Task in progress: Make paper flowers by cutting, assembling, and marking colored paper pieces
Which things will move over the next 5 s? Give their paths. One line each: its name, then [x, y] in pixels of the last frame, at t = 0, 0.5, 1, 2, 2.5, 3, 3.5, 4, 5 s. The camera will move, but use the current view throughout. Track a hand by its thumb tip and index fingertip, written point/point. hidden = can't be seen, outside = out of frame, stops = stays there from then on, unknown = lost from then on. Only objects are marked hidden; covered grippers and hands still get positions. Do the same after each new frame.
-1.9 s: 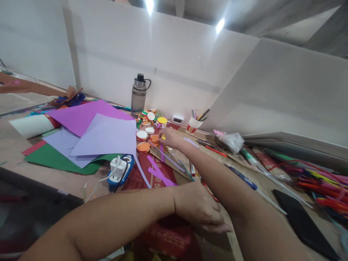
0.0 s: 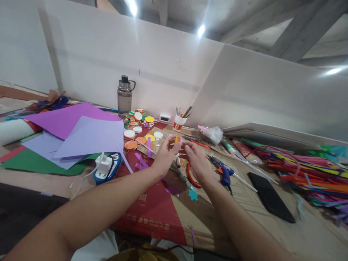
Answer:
orange plastic bottle cap: [177, 141] [180, 140] [178, 145] [171, 137] [171, 138] [170, 138] stops
left hand: [180, 142]/[178, 137] [183, 143]/[182, 137] [179, 140]/[182, 141] [176, 135]/[172, 133] stops
right hand: [184, 145]/[181, 144] [189, 143]/[186, 142] [187, 146]/[183, 144] [193, 168]/[195, 166] unknown

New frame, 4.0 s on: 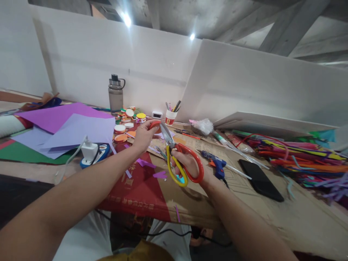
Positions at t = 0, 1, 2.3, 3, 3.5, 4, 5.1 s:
large scissors with red and yellow handles: [175, 150] [176, 150] [173, 151] [174, 149] [183, 143] [183, 145] [182, 146]
right hand: [169, 151]/[173, 160] [170, 153]/[174, 157] [167, 149]/[172, 157] [167, 152]/[168, 153] [184, 146]/[181, 135] [183, 148]/[179, 138] [183, 149]/[177, 139]

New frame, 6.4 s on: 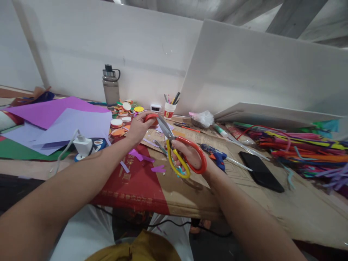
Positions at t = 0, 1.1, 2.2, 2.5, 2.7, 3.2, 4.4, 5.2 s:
orange plastic bottle cap: [151, 119] [152, 119] [149, 118] [152, 122] [152, 125] [152, 125] [152, 126] [154, 128]
large scissors with red and yellow handles: [176, 142] [174, 143] [179, 143] [182, 138] [180, 139] stops
left hand: [156, 119]/[157, 115] [157, 119]/[157, 116] [153, 118]/[154, 114] [156, 122]/[156, 118] [158, 124]/[158, 121] [156, 125]/[158, 122] [156, 126]/[157, 123] [160, 128]/[161, 126]
right hand: [171, 141]/[172, 152] [168, 142]/[167, 147] [174, 140]/[172, 147] [181, 141]/[177, 130] [180, 143]/[177, 134] [180, 144]/[177, 135] [181, 144]/[176, 135] [180, 142]/[177, 132]

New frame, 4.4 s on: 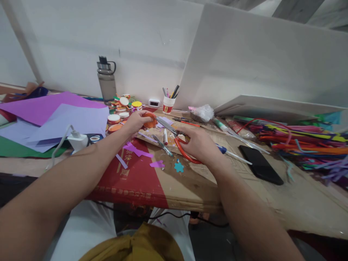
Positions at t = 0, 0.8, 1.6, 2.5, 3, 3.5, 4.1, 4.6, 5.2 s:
large scissors with red and yellow handles: [178, 136] [177, 135] [178, 134] [177, 137] [178, 137] [178, 135] [180, 137] [180, 137] [182, 130]
right hand: [179, 139]/[174, 130] [179, 137]/[176, 126] [179, 137]/[176, 127] [180, 139]/[175, 132] [179, 139]/[175, 131] [179, 138]/[175, 128] [180, 139]/[177, 131] [184, 138]/[178, 129] [181, 133]/[178, 122]

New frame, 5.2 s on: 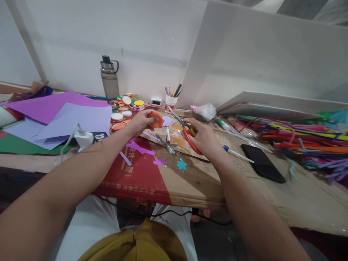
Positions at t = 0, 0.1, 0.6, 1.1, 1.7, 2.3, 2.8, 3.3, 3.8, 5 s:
orange plastic bottle cap: [156, 120] [156, 119] [162, 119] [174, 127] [174, 134] [174, 135] [163, 117] [156, 111] [157, 113] [158, 113]
large scissors with red and yellow handles: [185, 128] [184, 128] [192, 122] [189, 122] [185, 126] [182, 128] [186, 128] [182, 133] [178, 137] [177, 138]
left hand: [160, 121]/[161, 118] [160, 121]/[161, 117] [166, 116]/[162, 113] [173, 128]/[169, 123] [175, 136]/[171, 131] [176, 136]/[173, 134] [163, 117]/[161, 118] [156, 111]/[152, 111] [159, 114]/[155, 115] [158, 116]/[157, 118]
right hand: [184, 131]/[181, 120] [182, 132]/[181, 120] [180, 125]/[185, 117] [178, 126]/[184, 116] [177, 130]/[180, 120] [174, 132]/[178, 121] [178, 128]/[178, 122] [174, 131]/[176, 138] [170, 137]/[174, 144] [169, 138]/[173, 145]

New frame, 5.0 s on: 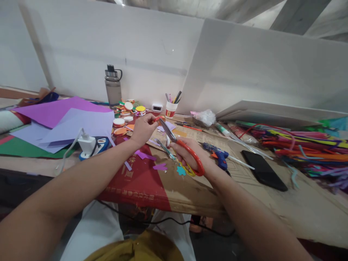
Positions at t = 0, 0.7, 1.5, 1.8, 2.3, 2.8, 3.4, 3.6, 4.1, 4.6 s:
large scissors with red and yellow handles: [177, 144] [181, 142] [181, 141] [182, 142] [181, 141] stops
right hand: [169, 143]/[173, 151] [173, 138]/[176, 150] [175, 137]/[176, 150] [176, 137]/[177, 152] [175, 138]/[177, 151] [177, 140]/[176, 138] [186, 140]/[181, 131] [185, 140]/[180, 131] stops

